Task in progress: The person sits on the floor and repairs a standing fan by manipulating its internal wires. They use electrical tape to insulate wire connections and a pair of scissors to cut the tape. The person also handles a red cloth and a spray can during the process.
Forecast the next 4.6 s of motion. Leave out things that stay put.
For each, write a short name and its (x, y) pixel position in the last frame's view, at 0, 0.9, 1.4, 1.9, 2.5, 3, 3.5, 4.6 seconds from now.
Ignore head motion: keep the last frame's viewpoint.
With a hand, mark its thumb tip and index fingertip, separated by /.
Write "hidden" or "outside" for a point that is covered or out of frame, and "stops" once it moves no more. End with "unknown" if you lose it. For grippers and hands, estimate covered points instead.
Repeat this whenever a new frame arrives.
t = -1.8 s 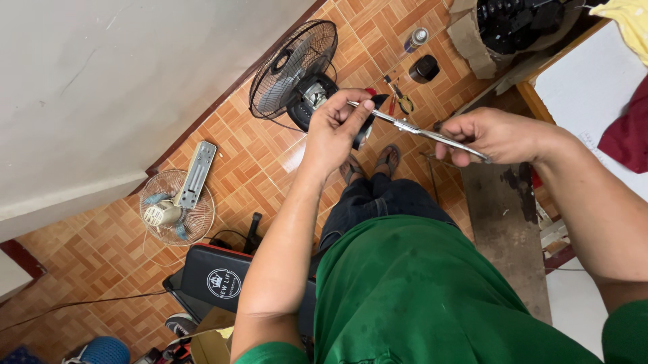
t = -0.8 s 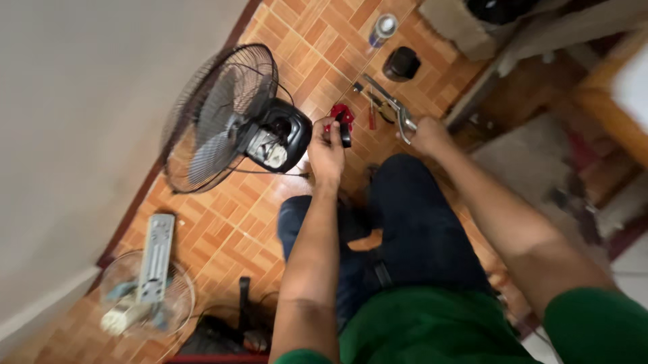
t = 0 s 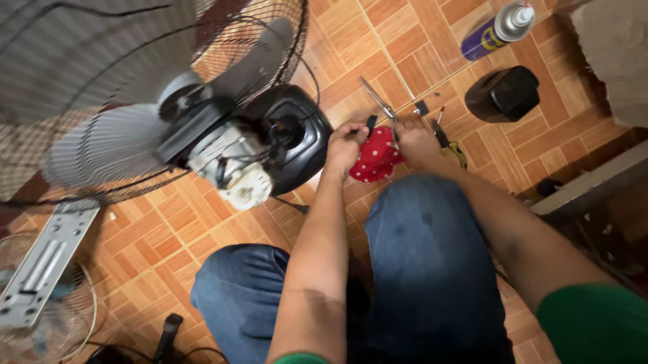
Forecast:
silver metal scissors: (390, 112) (353, 125) stops
roll of black electrical tape: (362, 131) (356, 136) (312, 141) hidden hidden hidden hidden hidden
strip of black electrical tape: (371, 123) (385, 110) (331, 113) (291, 70) (327, 149) (293, 157) (289, 170) hidden
small gray fan capacitor with wires: hidden (285, 144) hidden hidden (297, 166) (293, 188) (291, 193) (244, 203)
left hand: (367, 126)/(366, 127) (365, 133)/(355, 117) (329, 193)/(331, 184) (305, 154)/(271, 156) (307, 184)/(298, 159) (273, 194)/(278, 174) (273, 196)/(280, 181) (240, 219)/(225, 205)
right hand: (395, 140)/(394, 127) (394, 110)/(396, 102) (362, 102)/(358, 92) (297, 72)/(300, 54) (350, 142)/(349, 134) (303, 155)/(310, 142) (296, 171)/(308, 158) (267, 198)/(244, 201)

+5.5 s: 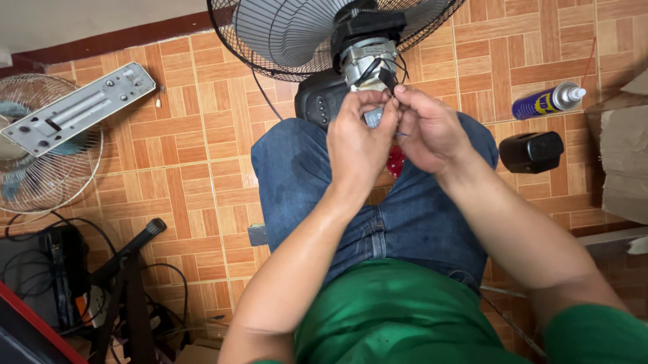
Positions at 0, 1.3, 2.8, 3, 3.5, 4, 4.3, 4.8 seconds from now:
strip of black electrical tape: (389, 81) (391, 97) (381, 84) (385, 84) (389, 88) (381, 84) (376, 82) hidden
small gray fan capacitor with wires: (373, 116) (373, 115) (361, 112) (361, 109) (372, 111) (356, 99) (367, 109) (358, 103)
left hand: (395, 100)/(380, 96) (386, 97)/(385, 97) (380, 103)/(376, 97) (382, 100)/(378, 97) (383, 90)/(387, 89) (376, 89)/(366, 83) (378, 87)/(382, 84) (379, 88)/(370, 78)
right hand: (403, 91)/(392, 97) (408, 118)/(395, 105) (402, 86)/(404, 55) (392, 96)/(390, 82) (400, 107)/(393, 100) (385, 90)/(383, 79) (383, 89)/(383, 76) (386, 76)/(384, 69)

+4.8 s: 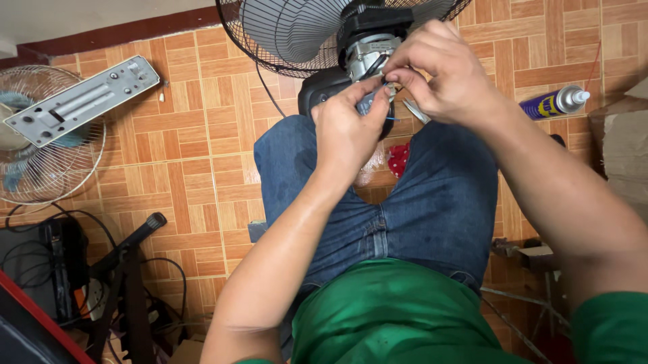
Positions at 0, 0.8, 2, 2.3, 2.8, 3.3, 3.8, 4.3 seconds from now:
small gray fan capacitor with wires: (367, 103) (360, 99) (374, 108) (378, 109) (394, 126) (411, 113) (397, 100) (401, 100)
left hand: (388, 88)/(380, 78) (383, 87)/(382, 83) (379, 72)/(390, 91) (381, 74)/(393, 94) (410, 125)/(409, 114) (428, 111)/(432, 110) (420, 92)/(422, 85) (424, 88)/(427, 85)
right hand: (395, 76)/(394, 69) (395, 87)/(390, 75) (393, 88)/(390, 77) (398, 86)/(394, 79) (474, 99)/(500, 83) (426, 81)/(427, 67) (436, 84)/(434, 77) (434, 89)/(437, 81)

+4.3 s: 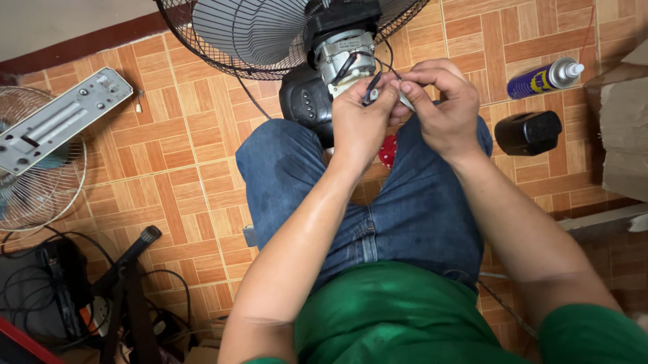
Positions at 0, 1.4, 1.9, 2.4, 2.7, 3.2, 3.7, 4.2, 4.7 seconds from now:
small gray fan capacitor with wires: (373, 97) (374, 99) (378, 104) (379, 107) (379, 105) (385, 103) (381, 106) (382, 103) (381, 109)
right hand: (403, 83)/(405, 75) (402, 77)/(405, 75) (412, 69)/(410, 57) (401, 88)/(404, 75) (403, 80)/(408, 77) (417, 63)/(413, 67) (404, 85)/(404, 71) (405, 69)/(400, 70) (402, 88)/(405, 75)

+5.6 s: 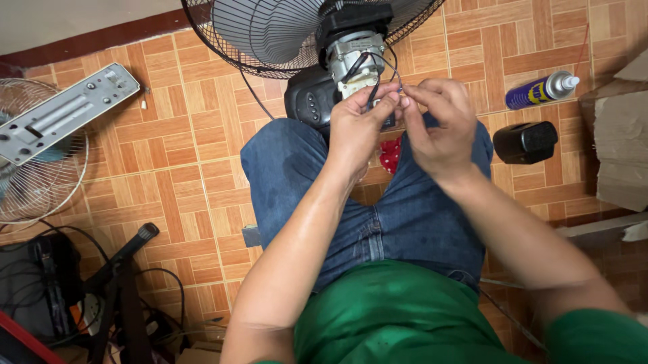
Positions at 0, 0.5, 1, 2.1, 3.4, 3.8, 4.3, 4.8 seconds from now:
red polka-dot cloth: (390, 155) (390, 155) (390, 155) (405, 147) (464, 75) (466, 94) (432, 112) (419, 117)
small gray fan capacitor with wires: (385, 113) (390, 115) (390, 115) hidden (379, 86) stops
left hand: (393, 96)/(398, 84) (399, 106)/(402, 90) (403, 123)/(400, 94) (373, 165)/(361, 141) (456, 76)/(460, 94) (450, 87)/(454, 94) (419, 110)/(435, 125) (401, 103)/(413, 110)
right hand: (405, 100)/(408, 88) (405, 95)/(406, 95) (402, 90)/(403, 93) (420, 149)/(414, 136) (473, 105)/(472, 89) (471, 115)/(477, 103) (435, 115)/(427, 118) (443, 117)/(448, 105)

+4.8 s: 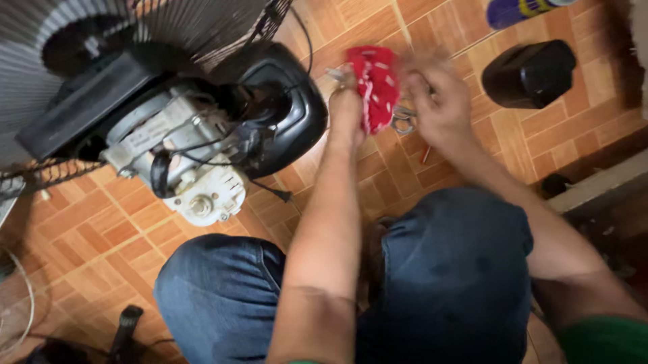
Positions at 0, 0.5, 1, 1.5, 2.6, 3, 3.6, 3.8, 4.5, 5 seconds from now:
roll of black electrical tape: hidden hidden hidden outside (485, 236) (463, 199) (444, 194) (458, 154) (350, 191) (339, 140)
red polka-dot cloth: (374, 87) (364, 111) (370, 113) stops
left hand: (346, 70)/(366, 71) (373, 117)/(349, 111) (338, 118)/(335, 109) (472, 72)/outside unknown
right hand: (403, 90)/(406, 66) (325, 42)/(325, 38) (286, 24)/(288, 4) (505, 5)/outside (458, 243)/(555, 247) (449, 231)/(511, 228) (455, 211)/(475, 195) (452, 162)/(470, 143) (450, 51)/(436, 31) (367, 120)/(369, 110)

